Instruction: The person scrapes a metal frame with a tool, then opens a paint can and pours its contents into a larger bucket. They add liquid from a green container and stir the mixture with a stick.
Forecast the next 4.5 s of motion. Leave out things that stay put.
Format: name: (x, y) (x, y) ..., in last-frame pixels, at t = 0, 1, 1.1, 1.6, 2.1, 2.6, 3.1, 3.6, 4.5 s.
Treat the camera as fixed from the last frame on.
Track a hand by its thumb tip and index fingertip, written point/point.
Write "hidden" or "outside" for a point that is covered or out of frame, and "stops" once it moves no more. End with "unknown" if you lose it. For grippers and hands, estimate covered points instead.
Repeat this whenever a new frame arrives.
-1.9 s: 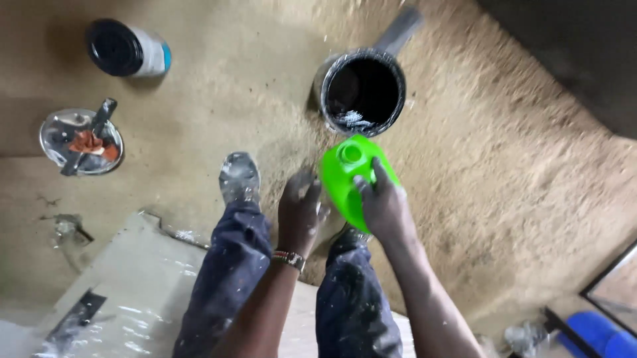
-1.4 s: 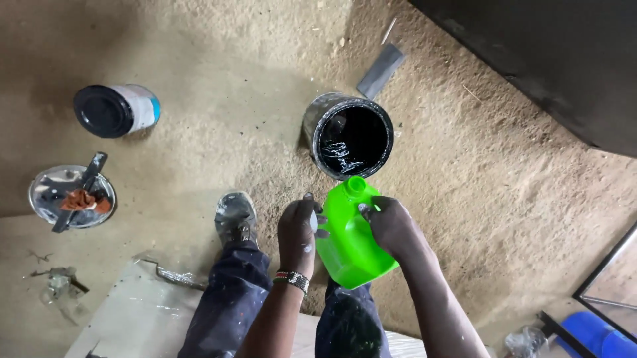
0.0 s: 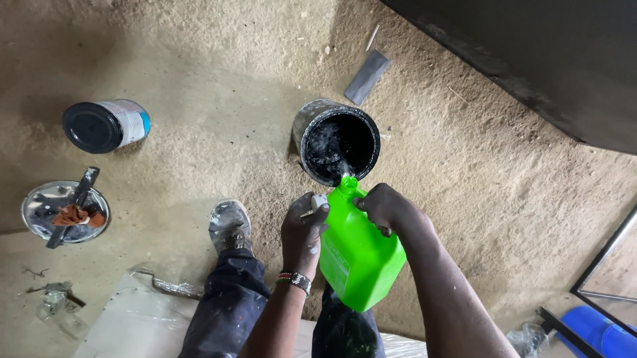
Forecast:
green plastic jug: (358, 249) (360, 245) (359, 243) (297, 204) (219, 134) (220, 136) (220, 136) (220, 136) hidden
white jug cap: (320, 202) (326, 204) (326, 205) (261, 183) (138, 124) (138, 124) (138, 124) hidden hidden
dark stirring stick: (73, 207) (73, 207) (73, 207) (73, 207) (73, 207) (99, 189) (95, 208) (359, 176) (335, 171)
left hand: (331, 201)/(315, 194) (335, 205)/(325, 197) (333, 209)/(320, 198) (288, 201)/(287, 168) (135, 213)/(119, 204) (84, 226)/(85, 219) (131, 249)/(146, 249) (305, 189)/(288, 166) (317, 188)/(312, 185)
right hand: (360, 191)/(368, 185) (355, 192)/(361, 179) (350, 202)/(357, 188) (293, 210)/(304, 181) (239, 146)/(245, 120) (109, 238)/(82, 221) (112, 224)/(102, 192) (379, 220)/(380, 183) (344, 178)/(347, 166)

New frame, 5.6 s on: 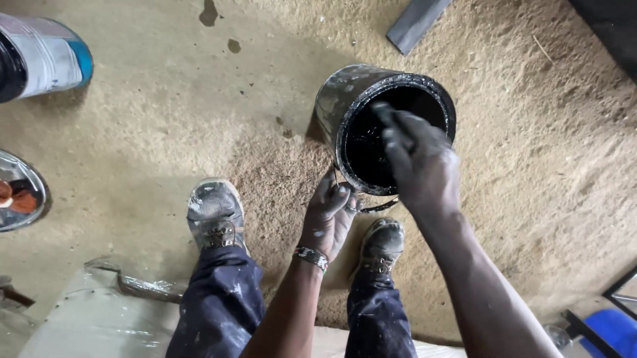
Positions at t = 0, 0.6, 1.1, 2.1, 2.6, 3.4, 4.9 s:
dark stirring stick: (384, 115) (377, 114) (421, 213) (378, 221) (392, 176) (381, 193) (380, 194)
large open can of black paint: (386, 129) (387, 129) (393, 184) (405, 203) (405, 198) (415, 195) (425, 197)
left hand: (347, 184)/(339, 162) (351, 181)/(355, 170) (342, 266)/(318, 205) (355, 232)/(311, 215) (349, 220)/(308, 210) (349, 211)/(336, 231) (357, 211)/(327, 245)
right hand: (388, 135)/(398, 114) (378, 136)/(376, 115) (405, 223)/(416, 205) (372, 227)/(374, 231) (392, 191)/(388, 168) (378, 204)/(377, 183) (376, 197)/(372, 182)

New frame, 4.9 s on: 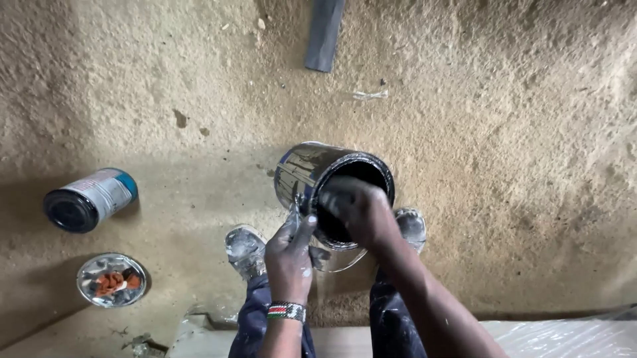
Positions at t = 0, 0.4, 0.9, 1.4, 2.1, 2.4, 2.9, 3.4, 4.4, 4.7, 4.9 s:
dark stirring stick: (332, 197) (350, 177) (352, 188) (344, 174) (349, 210) (350, 184) (357, 201) (342, 209) (325, 203) (326, 207) (353, 177)
left hand: (311, 219)/(301, 253) (311, 216)/(301, 251) (306, 215)/(312, 223) (301, 218)/(310, 222) (314, 213)/(314, 235) (310, 213)/(312, 234) (306, 218)/(307, 240) (308, 217)/(311, 235) (297, 214)/(290, 244) (301, 216)/(305, 236) (295, 215)/(302, 236)
right hand: (329, 201)/(327, 189) (359, 197)/(353, 172) (361, 211)/(356, 189) (348, 188)/(355, 193) (363, 214)/(359, 197) (360, 205)/(359, 183) (368, 214)/(359, 198) (352, 221)/(350, 203) (332, 215)/(343, 216) (332, 218)/(345, 217) (348, 178)/(359, 190)

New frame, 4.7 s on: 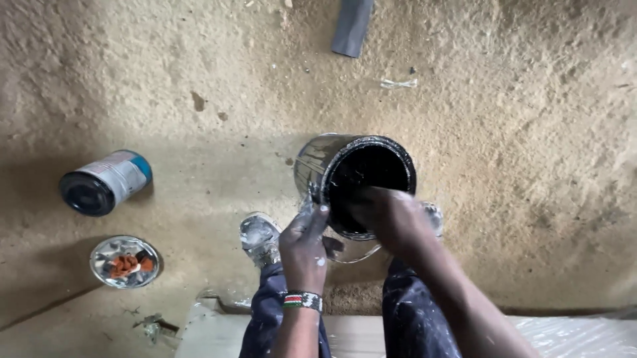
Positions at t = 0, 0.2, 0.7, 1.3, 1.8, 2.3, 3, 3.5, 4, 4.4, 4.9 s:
dark stirring stick: (348, 202) (379, 172) (361, 161) (388, 190) (374, 211) (381, 185) (355, 185) (352, 196) (378, 176) (383, 174) (345, 206)
left hand: (324, 210)/(327, 230) (318, 209)/(324, 231) (311, 208)/(314, 224) (325, 207)/(326, 231) (320, 208)/(321, 229) (316, 211)/(319, 232) (324, 205)/(324, 225) (328, 205)/(327, 232) (322, 205)/(325, 226) (304, 212)/(307, 222) (313, 203)/(319, 224)
right hand: (354, 213)/(367, 213) (374, 173)/(383, 185) (364, 179)/(363, 159) (403, 218)/(397, 190) (387, 223)/(380, 205) (408, 200)/(407, 181) (352, 190)/(355, 175) (353, 202)/(350, 180) (381, 196)/(376, 174) (387, 202)/(388, 179) (357, 215)/(352, 198)

